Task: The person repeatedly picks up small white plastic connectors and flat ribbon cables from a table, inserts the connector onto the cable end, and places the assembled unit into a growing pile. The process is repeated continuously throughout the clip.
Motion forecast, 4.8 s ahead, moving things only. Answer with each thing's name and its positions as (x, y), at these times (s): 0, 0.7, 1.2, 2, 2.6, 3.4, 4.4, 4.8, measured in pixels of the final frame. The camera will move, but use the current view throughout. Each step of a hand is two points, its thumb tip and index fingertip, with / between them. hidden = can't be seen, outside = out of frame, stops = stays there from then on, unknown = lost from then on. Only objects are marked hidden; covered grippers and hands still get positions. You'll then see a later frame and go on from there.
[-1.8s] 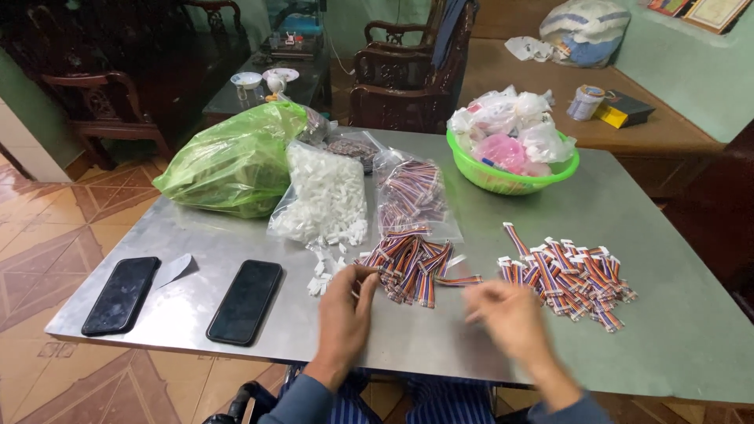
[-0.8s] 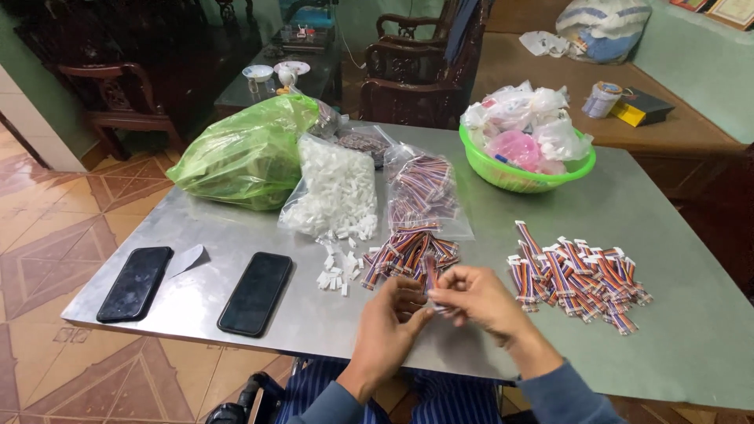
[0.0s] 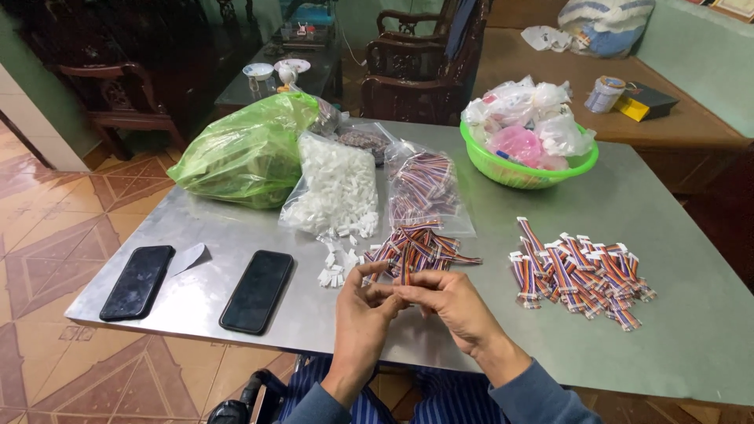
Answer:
striped ribbon cable: (406, 278) (417, 290) (420, 305) (413, 286) (423, 286) (427, 273) (436, 271) (435, 272)
small white plastic connector: hidden hidden hidden hidden hidden (401, 267) (422, 267) (422, 267)
left hand: (408, 290)/(390, 267) (422, 311)/(403, 274) (413, 281)/(412, 276) (407, 276)/(408, 285) (369, 292)/(344, 290) (401, 273)/(396, 268) (417, 266)/(424, 255) (417, 266)/(425, 256)
right hand: (399, 290)/(394, 287) (411, 280)/(413, 279) (405, 287)/(422, 301) (407, 291)/(403, 296) (421, 282)/(420, 291) (422, 269)/(429, 287) (436, 271)/(436, 288) (436, 273)/(435, 287)

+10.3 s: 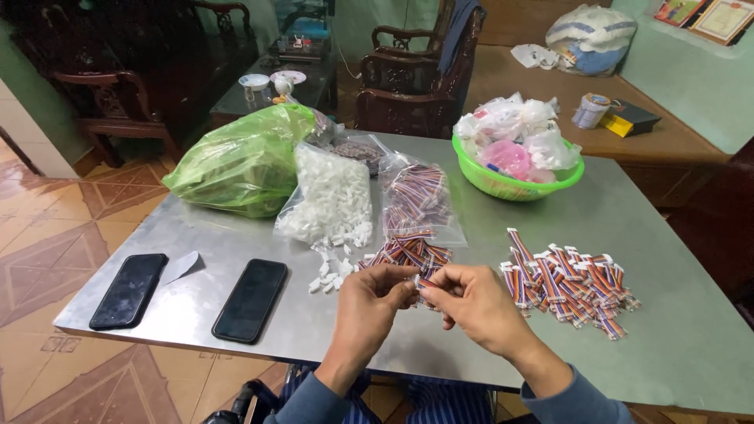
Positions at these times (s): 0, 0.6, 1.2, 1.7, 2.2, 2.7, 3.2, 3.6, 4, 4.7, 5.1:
striped ribbon cable: (429, 285) (428, 286) (422, 290) (419, 291) (417, 285) (417, 284) (418, 287) (417, 287) (428, 317) (426, 320) (513, 288)
left hand: (414, 283)/(419, 274) (414, 283)/(420, 273) (406, 276)/(408, 295) (411, 279)/(416, 288) (404, 268)/(405, 294) (403, 272)/(401, 294) (404, 273)/(404, 294) (406, 273)/(404, 295) (403, 276)/(402, 295) (406, 273)/(403, 294) (385, 294)/(382, 286)
right hand: (421, 291)/(430, 305) (422, 290)/(426, 302) (414, 298)/(418, 302) (421, 284)/(418, 295) (422, 277)/(417, 291) (410, 289)/(412, 298) (412, 292)/(413, 303) (415, 294)/(417, 307) (414, 296)/(415, 300) (414, 305)/(418, 318) (508, 267)/(526, 259)

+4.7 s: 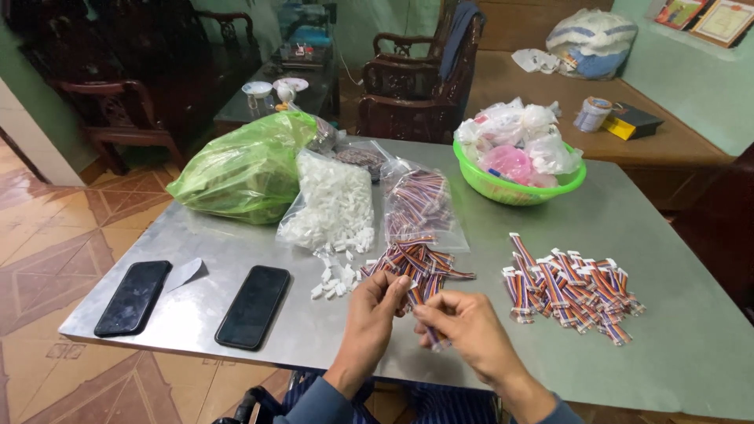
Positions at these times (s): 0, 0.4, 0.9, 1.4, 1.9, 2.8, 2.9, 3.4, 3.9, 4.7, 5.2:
striped ribbon cable: (426, 324) (514, 291) (518, 290) hidden hidden hidden hidden hidden hidden hidden hidden
striped ribbon cable: hidden hidden hidden hidden hidden (416, 304) (417, 306) (417, 299) (420, 307) (430, 321) (436, 329)
left hand: (406, 277)/(403, 298) (385, 298)/(382, 290) (411, 309)/(408, 298) (406, 287)/(407, 256) (393, 275)/(397, 268) (422, 318)/(407, 277) (426, 323)/(408, 280) (417, 311)/(403, 270) (424, 319)/(407, 278) (418, 287)/(419, 293) (431, 293)/(422, 300)
right hand: (414, 309)/(418, 322) (509, 270)/(527, 262) (446, 281)/(453, 286) (439, 264)/(432, 261) (405, 292)/(436, 246) (410, 294)/(411, 298) (412, 293)/(414, 298) (408, 295)/(419, 306) (413, 289)/(414, 296) (414, 300)/(433, 316) (419, 306)/(426, 318)

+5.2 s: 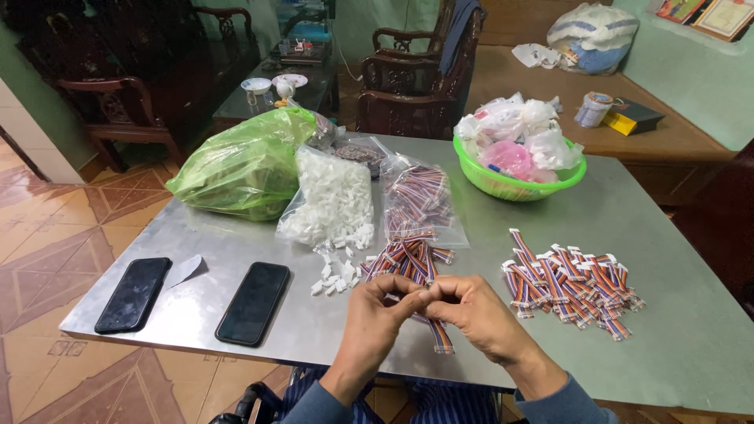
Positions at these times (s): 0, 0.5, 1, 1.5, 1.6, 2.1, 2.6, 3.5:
striped ribbon cable: (437, 327) (424, 296) (405, 307) (425, 292) stops
small white plastic connector: hidden hidden hidden hidden (318, 294) (403, 292) (413, 287) (418, 291)
left hand: (432, 292)/(423, 299) (419, 284)/(419, 289) (400, 294)/(400, 297) (330, 290)/(324, 291) (330, 291)/(324, 296) (407, 296)/(407, 289) (408, 285)/(414, 278) (414, 289)/(420, 283)
right hand: (420, 305)/(427, 317) (417, 292)/(415, 302) (402, 301)/(402, 308) (422, 289)/(422, 299) (424, 288)/(424, 299) (428, 292)/(428, 304) (427, 293)/(425, 303) (432, 295)/(433, 311)

